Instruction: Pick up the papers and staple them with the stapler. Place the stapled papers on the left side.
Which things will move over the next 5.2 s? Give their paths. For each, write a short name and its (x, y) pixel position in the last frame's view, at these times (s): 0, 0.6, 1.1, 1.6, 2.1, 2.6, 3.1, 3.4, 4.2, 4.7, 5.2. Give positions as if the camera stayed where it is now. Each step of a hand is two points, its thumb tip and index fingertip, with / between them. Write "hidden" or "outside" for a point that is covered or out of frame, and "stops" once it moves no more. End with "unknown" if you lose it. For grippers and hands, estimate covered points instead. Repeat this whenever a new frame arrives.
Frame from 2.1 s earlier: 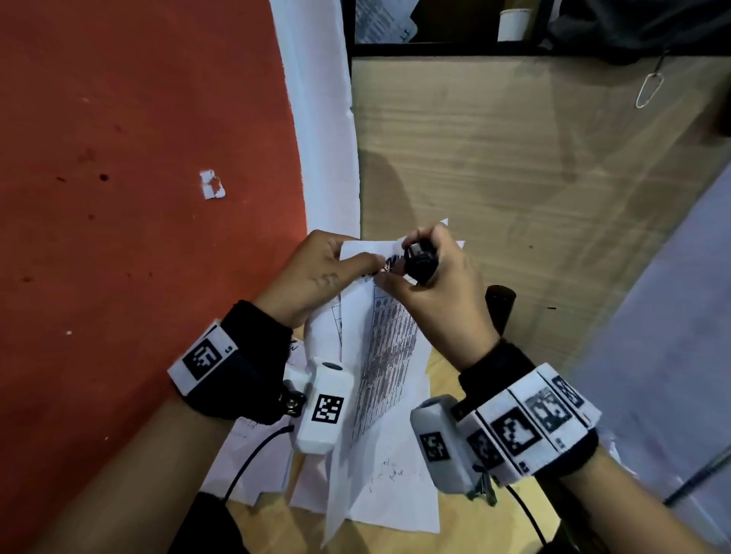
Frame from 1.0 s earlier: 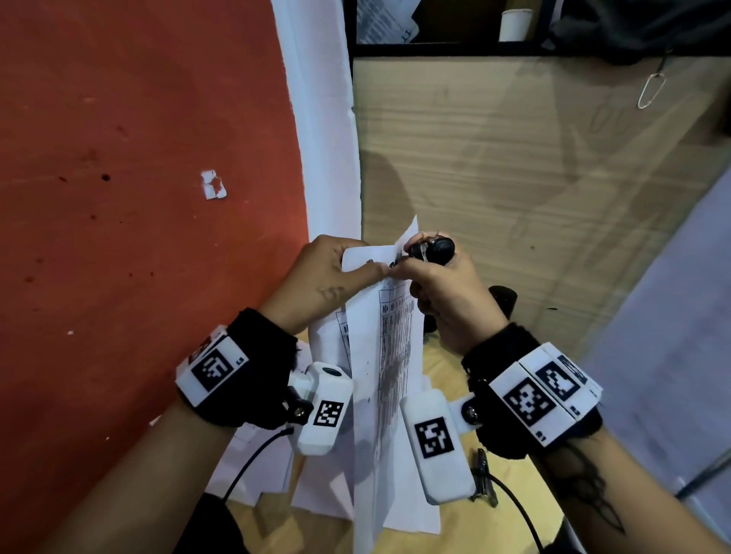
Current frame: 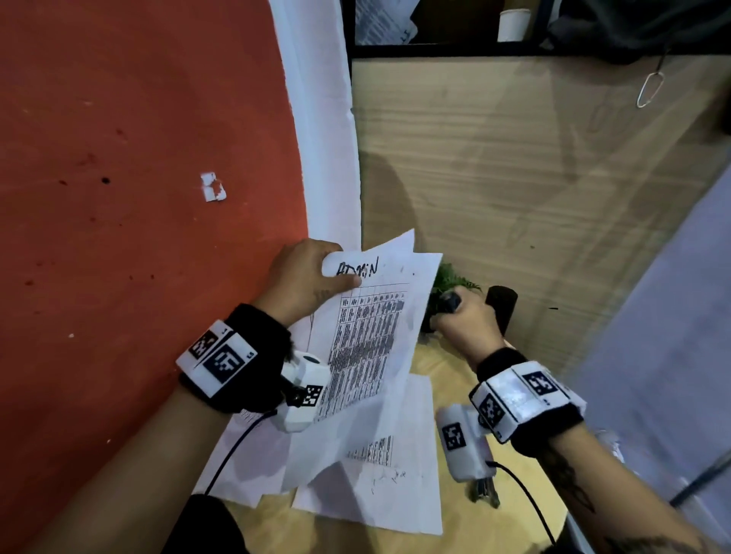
printed ADMIN paper set: (356, 356) (346, 333) (303, 324) (243, 378) (272, 375) (237, 468) stops
printed ADMIN paper set: (379, 466) (379, 466) (379, 466) (379, 466) (379, 466) (381, 378) (412, 369) (415, 366) (389, 335) (376, 333) (396, 330)
black staple remover: (447, 303) (450, 301) (432, 312) (414, 439) (397, 464) (397, 465) (405, 468) (407, 466) (448, 337) (457, 300) (487, 291)
left hand: (372, 277)/(352, 274) (323, 254)/(323, 236) (293, 332)/(289, 319) (215, 380)/(200, 373) (242, 369)/(222, 355) (348, 422)/(324, 413) (365, 406)/(339, 393) (366, 403)/(346, 390) (334, 365)/(333, 355) (342, 290)/(334, 312) (351, 264)/(344, 244)
right hand: (433, 316)/(438, 309) (406, 309)/(419, 292) (394, 315)/(410, 312) (398, 441)/(411, 440) (385, 473)/(394, 468) (383, 471)/(396, 468) (392, 474)/(403, 470) (394, 468)/(406, 471) (443, 347)/(438, 330) (465, 322)/(445, 287) (499, 330)/(475, 281)

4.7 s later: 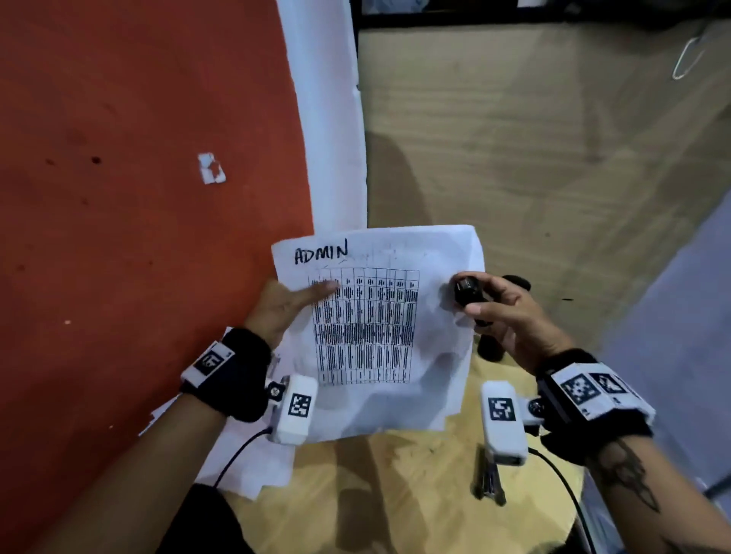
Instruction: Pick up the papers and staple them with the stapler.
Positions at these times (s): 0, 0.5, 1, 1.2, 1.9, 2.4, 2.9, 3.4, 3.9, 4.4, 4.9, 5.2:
printed ADMIN paper set: (375, 331) (396, 323) (397, 334) (382, 342) (371, 364) (351, 370) (347, 367) (364, 369) (382, 374) (354, 330) (357, 338) (344, 343)
black staple remover: (467, 291) (503, 283) (504, 283) (503, 282) (395, 240) (390, 241) (394, 245) (400, 247) (412, 234) (426, 290) (385, 265) (367, 263)
left hand: (343, 279)/(333, 302) (351, 251)/(344, 229) (360, 233)/(349, 211) (363, 232)/(341, 200) (376, 226)/(357, 193) (378, 231)/(369, 192) (382, 237)/(383, 204) (371, 244)/(371, 218) (374, 236)/(377, 217) (360, 229)/(344, 213) (360, 255)/(352, 228) (361, 245)/(353, 225)
right hand: (476, 316)/(454, 277) (516, 328)/(488, 271) (517, 322)/(490, 267) (484, 282)/(489, 266) (384, 261)/(374, 210) (388, 258)/(366, 210) (393, 261)/(373, 219) (389, 258)/(377, 224) (384, 247)/(389, 209) (411, 304)/(413, 283) (377, 283)/(369, 241) (367, 277)/(352, 240)

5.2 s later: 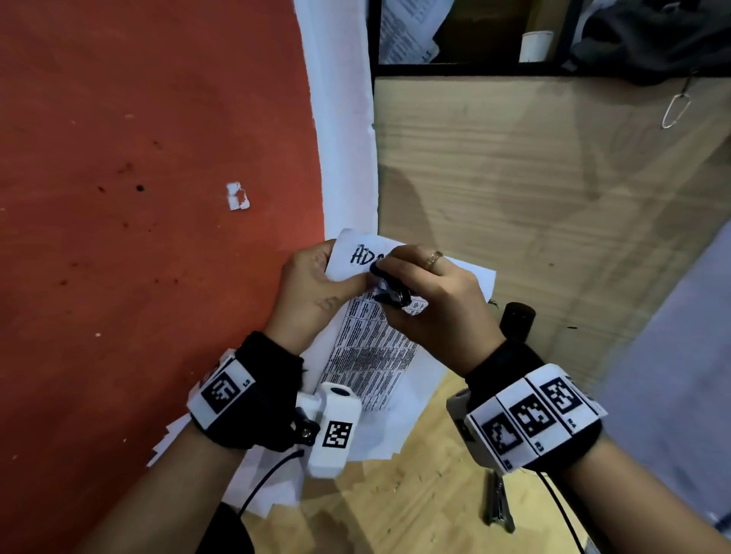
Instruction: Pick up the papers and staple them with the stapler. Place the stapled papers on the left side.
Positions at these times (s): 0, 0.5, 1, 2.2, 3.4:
printed ADMIN paper set: (371, 356) (362, 375) (366, 365) (371, 332) (255, 413)
black staple remover: (391, 287) (390, 294) (402, 286) (452, 340) (471, 453)
left hand: (387, 271)/(378, 252) (379, 287)/(377, 262) (381, 284)/(384, 263) (355, 265)/(355, 246) (234, 396)/(224, 392)
right hand: (390, 299)/(378, 266) (394, 300)/(375, 276) (393, 293)/(383, 267) (458, 363)/(442, 331) (473, 447)/(465, 447)

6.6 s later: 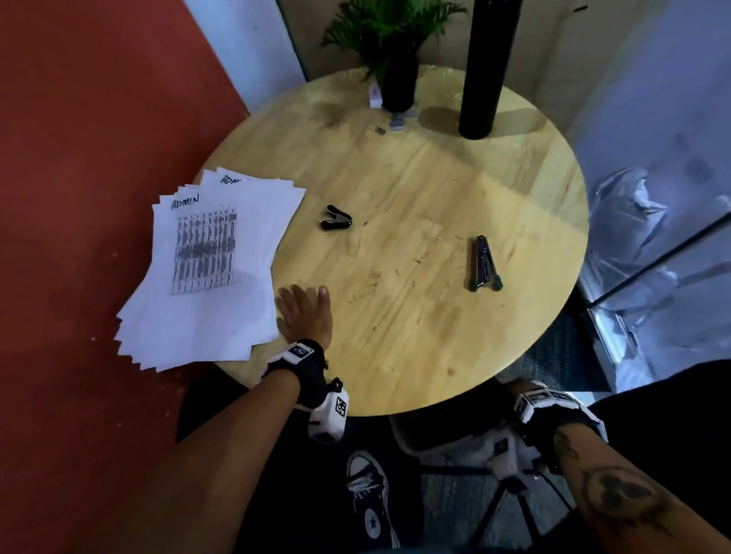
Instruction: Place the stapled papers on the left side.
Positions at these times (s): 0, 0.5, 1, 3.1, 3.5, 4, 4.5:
small metal stapler: (484, 264) (484, 264) (491, 252) (329, 160) stops
dark waste bin with pale rim: (451, 428) (458, 427) (457, 425) (469, 419) stops
left hand: (322, 290)/(294, 287) (412, 277)/(391, 248) (469, 246)/(486, 232) (469, 178)/(452, 154) (493, 199)/(472, 174) (457, 311)/(470, 267) (475, 254)/(466, 228)
right hand: (522, 397)/(519, 388) (513, 393)/(512, 390) (507, 381)/(503, 395) (514, 378)/(514, 381) stops

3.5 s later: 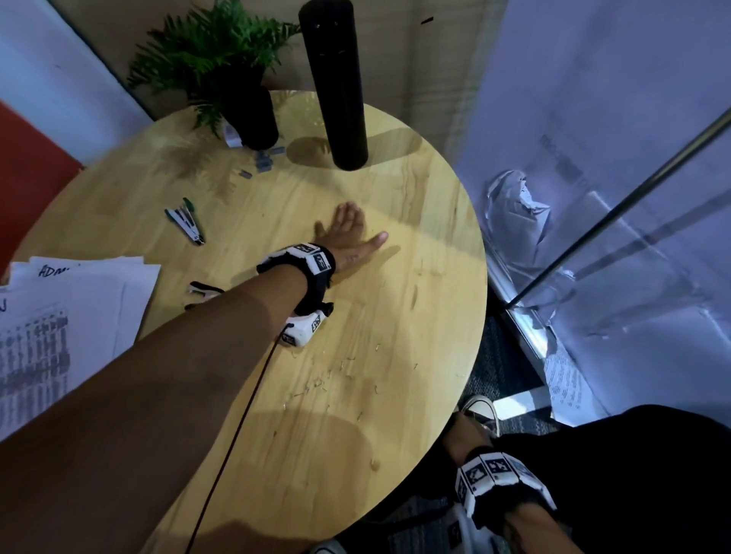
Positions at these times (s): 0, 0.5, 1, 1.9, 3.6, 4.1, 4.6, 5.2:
dark waste bin with pale rim: (417, 485) (412, 495) (416, 487) (429, 472) (452, 450) (464, 456) (455, 452) (476, 456)
bunch of loose staples: (331, 377) (331, 377) (331, 377) hidden (375, 400) (375, 400) (375, 400) hidden
left hand: (384, 237)/(358, 210) (366, 392)/(374, 324) (376, 309)/(363, 275) unknown
right hand: (447, 424)/(447, 421) (452, 423)/(449, 423) (451, 426)/(451, 423) (481, 436)/(477, 442) (498, 459)/(500, 462) (510, 477)/(514, 479) (505, 472)/(506, 478) (498, 472)/(498, 475)

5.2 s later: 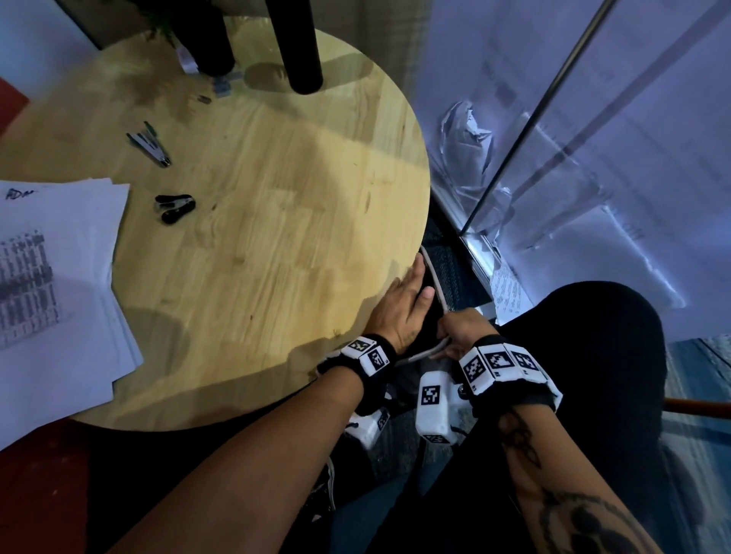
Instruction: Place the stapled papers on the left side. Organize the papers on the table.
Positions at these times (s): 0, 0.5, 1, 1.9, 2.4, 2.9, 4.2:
printed ADMIN paper set: (40, 306) (40, 306) (40, 306) (40, 306) (40, 306) (40, 306) (55, 309)
fanned stack of printed papers: (57, 299) (57, 299) (57, 299) (57, 299) (57, 299) (57, 299) (72, 300)
dark waste bin with pale rim: (420, 326) (420, 323) (412, 300) (419, 289) (430, 240) hidden hidden
left hand: (435, 283)/(421, 255) (437, 286)/(433, 260) (433, 327)/(438, 289) (373, 269)/(327, 222) (370, 272)/(328, 222) (366, 266)/(329, 223) outside
right hand: (437, 335)/(437, 337) (437, 327)/(438, 328) (433, 317)/(429, 320) (440, 308)/(436, 310) (418, 269)/(428, 273) (454, 219)/(468, 211) (136, 368)/(161, 326)

